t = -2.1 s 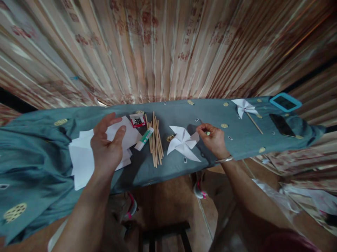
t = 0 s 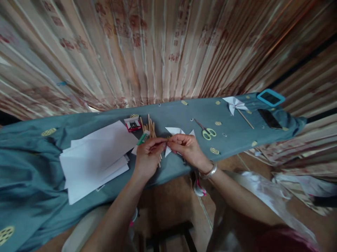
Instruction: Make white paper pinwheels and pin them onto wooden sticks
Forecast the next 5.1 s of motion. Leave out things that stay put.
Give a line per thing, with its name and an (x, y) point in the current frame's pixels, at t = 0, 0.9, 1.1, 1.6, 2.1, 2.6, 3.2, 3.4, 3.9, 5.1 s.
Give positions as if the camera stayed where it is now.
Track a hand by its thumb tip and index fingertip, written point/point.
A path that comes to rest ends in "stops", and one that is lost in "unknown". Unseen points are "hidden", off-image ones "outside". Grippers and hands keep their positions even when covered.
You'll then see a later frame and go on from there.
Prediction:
white paper pinwheel: (179, 139) (179, 139) (179, 139) (179, 139) (179, 139) (179, 143) (174, 143) (173, 143) (176, 144) (178, 143)
small metal pin: (168, 140) (195, 155) (194, 155) (205, 128) (188, 127) (186, 129) (184, 135) (183, 138) (181, 144) hidden
left hand: (166, 144)/(167, 141) (199, 158)/(197, 159) (197, 157)/(195, 158) (196, 155)/(196, 156) (180, 162)/(176, 156) (186, 145)/(184, 144) (183, 144)/(177, 141) (182, 144)/(176, 142) (182, 146)/(179, 145) (179, 147)/(180, 143)
right hand: (165, 144)/(168, 147) (201, 159)/(194, 158) (198, 158)/(193, 158) (206, 128)/(205, 129) (189, 130)/(188, 131) (186, 131)/(187, 132) (188, 140)/(186, 141) (184, 143)/(182, 144) (184, 144)/(182, 146) (182, 146)/(181, 147)

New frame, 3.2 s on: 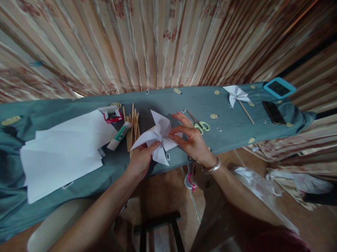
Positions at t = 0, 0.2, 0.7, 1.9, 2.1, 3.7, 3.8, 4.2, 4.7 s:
small metal pin: (168, 130) (166, 133) (162, 140) hidden hidden hidden hidden (161, 144) (161, 144)
right hand: (170, 136)/(169, 138) (166, 140)/(164, 140) (165, 141)/(163, 143) (164, 143)/(163, 144) (163, 143)/(163, 144) (162, 143)/(168, 118) (162, 143)/(167, 118) (162, 144)/(165, 123) (163, 144)/(164, 125)

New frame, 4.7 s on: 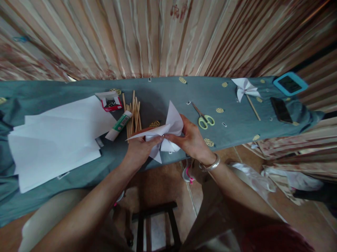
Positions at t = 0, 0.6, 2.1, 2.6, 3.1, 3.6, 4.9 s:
white paper pinwheel: (164, 134) (164, 134) (190, 126) (171, 146) (145, 175) (150, 190) (175, 176)
small metal pin: (163, 136) (163, 137) (193, 127) hidden hidden hidden hidden
wooden stick: hidden hidden (137, 121) (143, 145) (144, 152) (143, 156) (141, 165)
left hand: (164, 136)/(161, 132) (165, 137)/(162, 132) (139, 119)/(145, 109) (154, 128)/(155, 130) (160, 131)/(160, 139) (163, 136)/(162, 143) (169, 149)/(164, 162)
right hand: (165, 136)/(168, 116) (164, 136)/(167, 118) (192, 128)/(192, 120) (169, 149)/(167, 141) (168, 172)/(151, 167) (172, 181)/(157, 169) (181, 162)/(172, 155)

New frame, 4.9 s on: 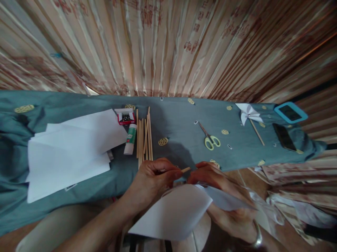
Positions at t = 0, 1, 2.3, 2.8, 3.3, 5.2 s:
white paper pinwheel: (192, 204) (193, 201) (193, 197) (191, 195) (193, 196) (197, 196)
left hand: (183, 172)/(178, 186) (184, 176)/(179, 180) (182, 172)/(176, 180) (185, 177)/(181, 180) stops
right hand: (196, 189)/(190, 181) (198, 188)/(194, 180) (197, 186)/(191, 178) (196, 185)/(192, 176) (198, 184)/(193, 177) (195, 186)/(189, 171)

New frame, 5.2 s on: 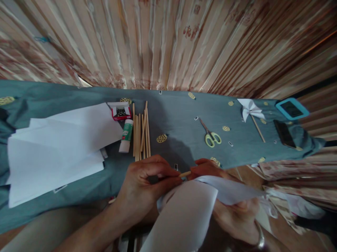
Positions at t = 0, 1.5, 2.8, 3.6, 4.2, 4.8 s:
white paper pinwheel: (200, 201) (182, 185) (175, 186) (176, 188) stops
wooden stick: (150, 188) (140, 183) (134, 189) stops
left hand: (180, 177)/(183, 180) (172, 169)/(174, 174) (166, 172)/(169, 175) stops
right hand: (197, 189)/(190, 173) (182, 176)/(175, 167) (175, 176)/(168, 169) unknown

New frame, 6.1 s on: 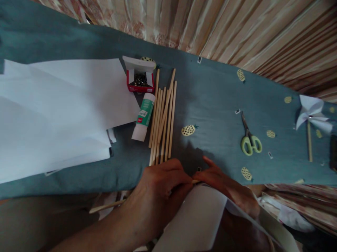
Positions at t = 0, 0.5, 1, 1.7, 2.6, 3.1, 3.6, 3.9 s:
white paper pinwheel: (208, 213) (202, 202) (207, 196) (221, 151) (226, 119) (234, 110) (245, 96) (267, 85)
small metal pin: hidden hidden hidden (218, 150) (229, 120) (236, 110) (245, 96) hidden
wooden stick: (144, 196) (143, 194) (148, 188) (182, 157) (186, 156) (184, 159) (181, 163) (183, 162)
left hand: (190, 183)/(199, 193) (190, 177)/(191, 190) (193, 174)/(196, 180) (186, 161)/(192, 160) (201, 157)/(195, 150) unknown
right hand: (208, 195)/(190, 182) (202, 186)/(190, 176) (201, 181)/(191, 176) (224, 156)/(215, 150) (261, 134)/(246, 116) (268, 128)/(261, 113) (269, 129)/(261, 113) (253, 132)/(240, 121)

